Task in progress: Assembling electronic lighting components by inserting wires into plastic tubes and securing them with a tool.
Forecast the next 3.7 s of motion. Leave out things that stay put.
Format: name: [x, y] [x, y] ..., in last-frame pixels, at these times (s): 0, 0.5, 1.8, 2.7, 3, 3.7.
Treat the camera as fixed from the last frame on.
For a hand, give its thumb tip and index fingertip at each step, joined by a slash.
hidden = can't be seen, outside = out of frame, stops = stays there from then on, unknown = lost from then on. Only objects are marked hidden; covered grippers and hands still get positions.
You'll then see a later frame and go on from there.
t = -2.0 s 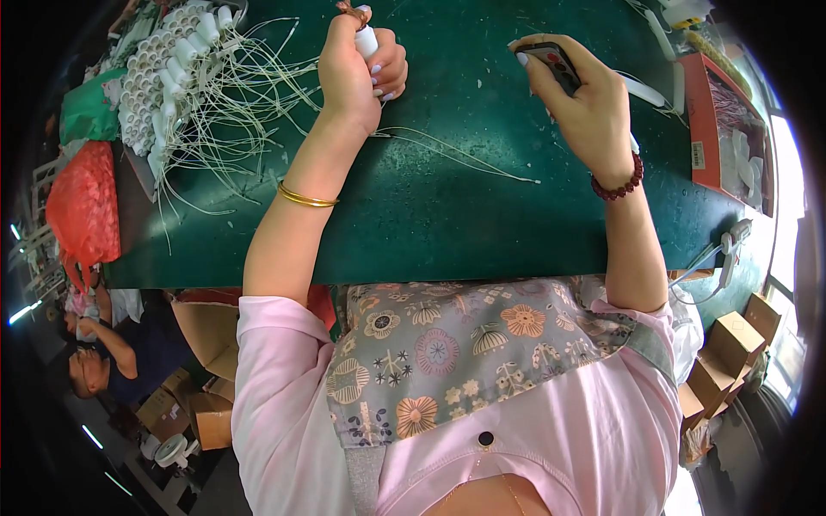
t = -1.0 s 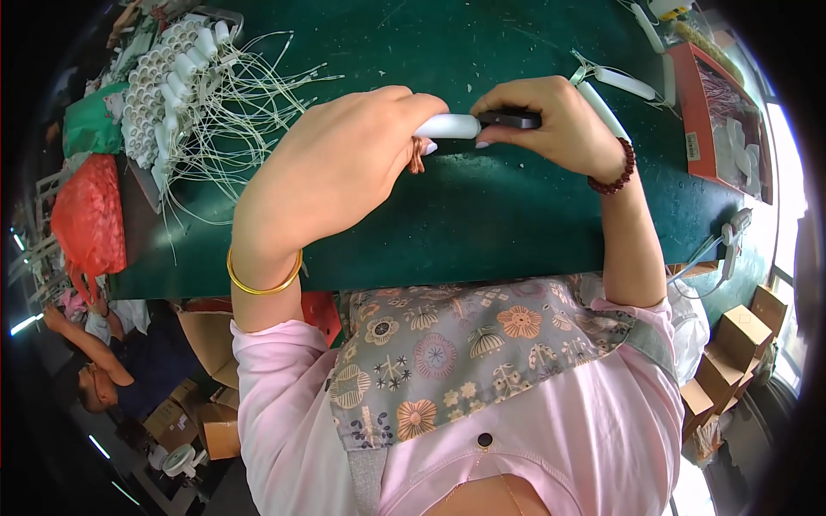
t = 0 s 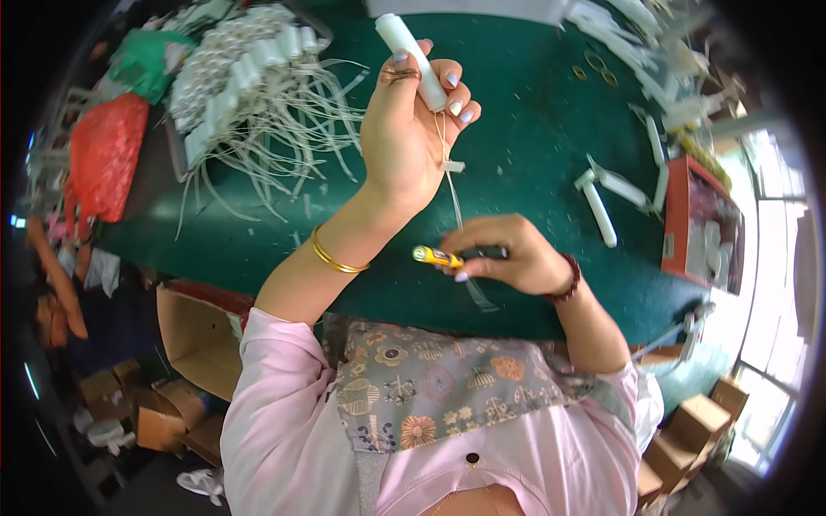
black remote control: [484, 254] [471, 266] [564, 213] [575, 175] [533, 192] [508, 185]
yellow and black battery stick: [438, 257] [436, 267] [508, 193] [524, 150] hidden hidden
white plastic tube with wires: [412, 62] [282, 60] hidden hidden hidden hidden
white plastic tube with wires: [599, 214] [599, 214] [496, 109] [488, 150] [493, 164] [408, 141]
left hand: [407, 58]/[439, 50] [277, 55]/[285, 61] [479, 97]/[490, 95] [478, 165]/[490, 141] [484, 179]/[492, 156] [401, 108]/[394, 162]
right hand: [460, 279]/[449, 256] [454, 293]/[440, 276] [530, 216]/[528, 188] [566, 159]/[564, 141] [543, 176]/[524, 146] [517, 187]/[498, 173]

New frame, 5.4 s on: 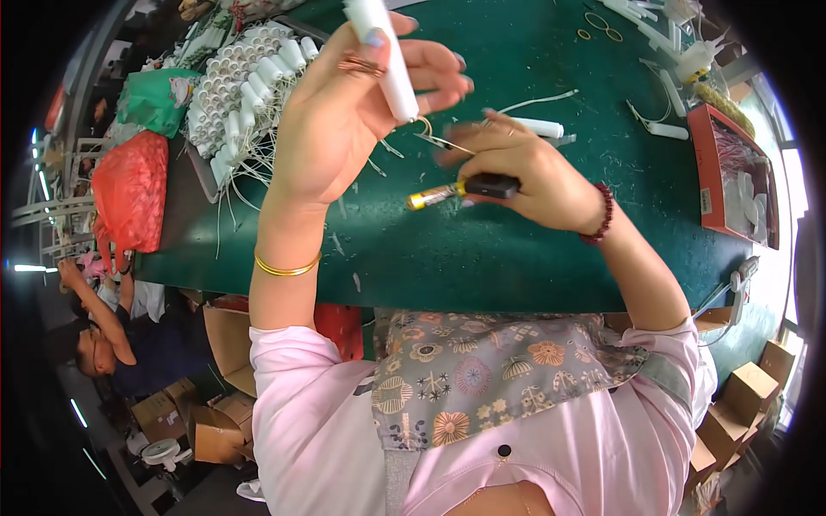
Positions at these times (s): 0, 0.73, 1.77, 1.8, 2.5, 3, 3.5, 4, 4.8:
black remote control: [492, 186] [500, 196] [597, 136] [594, 137] [557, 129] [617, 113] [571, 146] [559, 164] [515, 214]
yellow and black battery stick: [435, 195] [456, 193] [551, 121] [550, 122] hidden hidden hidden [524, 160] [476, 219]
white plastic tube with wires: [385, 58] [243, 107] hidden hidden hidden hidden hidden hidden hidden
white plastic tube with wires: [532, 126] [532, 126] [509, 131] [508, 132] [444, 130] [440, 128] [527, 190] [496, 151] [356, 77]
left hand: [345, 60]/[392, 36] [229, 93]/[226, 99] [504, 141]/[514, 123] [506, 142]/[514, 125] [450, 99]/[439, 151] [445, 100]/[436, 150] [518, 186]/[506, 175] [478, 156]/[489, 140] [332, 65]/[344, 54]
right hand: [473, 205]/[469, 185] [476, 218]/[469, 210] [601, 126]/[580, 102] [598, 129]/[575, 103] [562, 131]/[547, 115] [600, 106]/[590, 92] [544, 181]/[532, 139] [546, 177]/[545, 152] [504, 235]/[493, 223]

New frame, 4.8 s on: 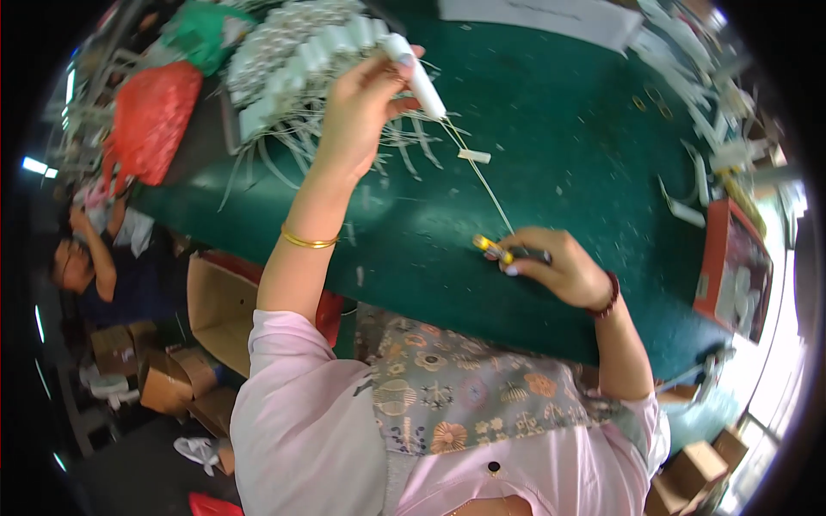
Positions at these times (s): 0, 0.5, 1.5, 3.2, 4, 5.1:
black remote control: [530, 254] [568, 236] [666, 210] [628, 184] [594, 193] [599, 216]
yellow and black battery stick: [492, 249] [534, 220] [632, 159] hidden hidden [555, 190]
white plastic tube with wires: [416, 77] [293, 56] hidden hidden hidden hidden
white plastic tube with wires: [687, 213] [687, 213] [571, 180] [494, 172] [487, 170] [515, 180]
white plastic tube with wires: [701, 179] [701, 179] [701, 179] [613, 174] stops
left hand: [400, 58]/[412, 51] [299, 48]/[291, 49] [548, 183]/[556, 170] [491, 108]/[480, 185] [499, 134]/[473, 183] [498, 190]/[492, 184]
right hand: [515, 271]/[507, 257] [538, 247]/[527, 233] [632, 196]/[635, 175] [623, 179]/[627, 164] [579, 188]/[577, 175] [586, 221]/[585, 203]

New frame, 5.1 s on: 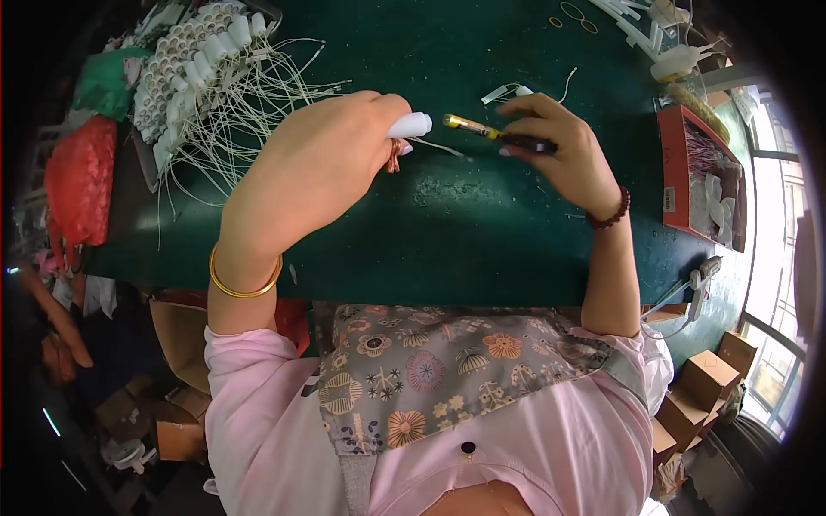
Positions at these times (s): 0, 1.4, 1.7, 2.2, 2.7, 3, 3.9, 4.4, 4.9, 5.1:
black remote control: [529, 143] [611, 82] [630, 108] [602, 130] [537, 133] [525, 136] [535, 122] [506, 156] [583, 122] [560, 166]
yellow and black battery stick: [471, 126] [575, 44] [577, 76] [550, 112] hidden hidden hidden hidden [528, 105] [499, 187]
white plastic tube with wires: [407, 125] [374, 28] stops
white plastic tube with wires: [525, 93] [554, 115] [551, 91] [491, 116] [437, 122] [400, 109] [443, 156] [478, 150] [437, 115] [444, 129]
left hand: [393, 143]/[387, 137] [536, 117]/[528, 92] [525, 105]/[524, 92] [471, 133]/[477, 114] [449, 77]/[452, 119] [411, 68]/[398, 133] [440, 156]/[414, 151] [455, 163]/[446, 158] [422, 126]/[426, 126] [438, 146]/[451, 131]
right hand: [515, 151]/[509, 133] [595, 85]/[596, 72] [610, 103]/[608, 88] [598, 121]/[593, 103] [524, 136]/[512, 113] [530, 121]/[505, 112] [504, 131]/[497, 114] [486, 171]/[488, 135] [575, 125]/[572, 109] [545, 172]/[540, 159]

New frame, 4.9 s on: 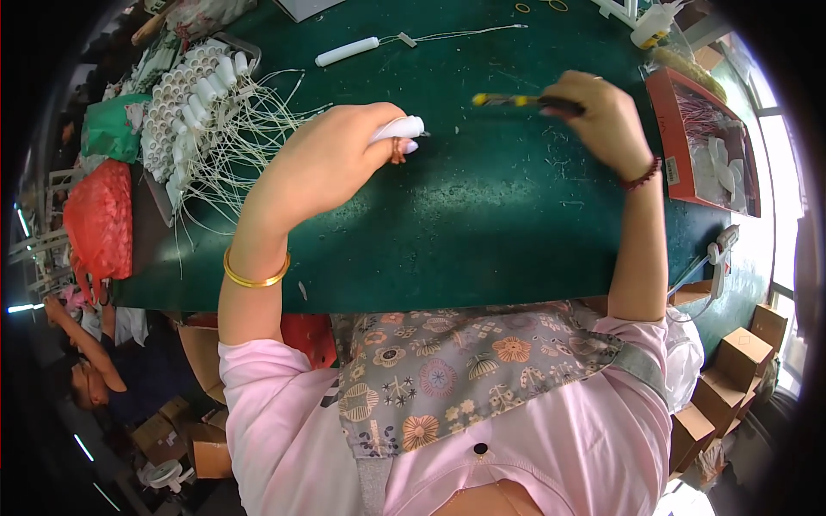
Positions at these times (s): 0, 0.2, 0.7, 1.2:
black remote control: [561, 106] [540, 156] [505, 159] [563, 91]
yellow and black battery stick: [503, 99] [482, 187] [448, 168] [513, 91]
white plastic tube with wires: [398, 129] [404, 142] [362, 101] [339, 60]
left hand: [392, 141]/[399, 140] [409, 157]/[421, 141] [351, 82]/[372, 79] [313, 47]/[315, 50]
right hand: [555, 111]/[548, 94] [526, 164]/[518, 152] [503, 168]/[495, 157] [562, 99]/[557, 87]

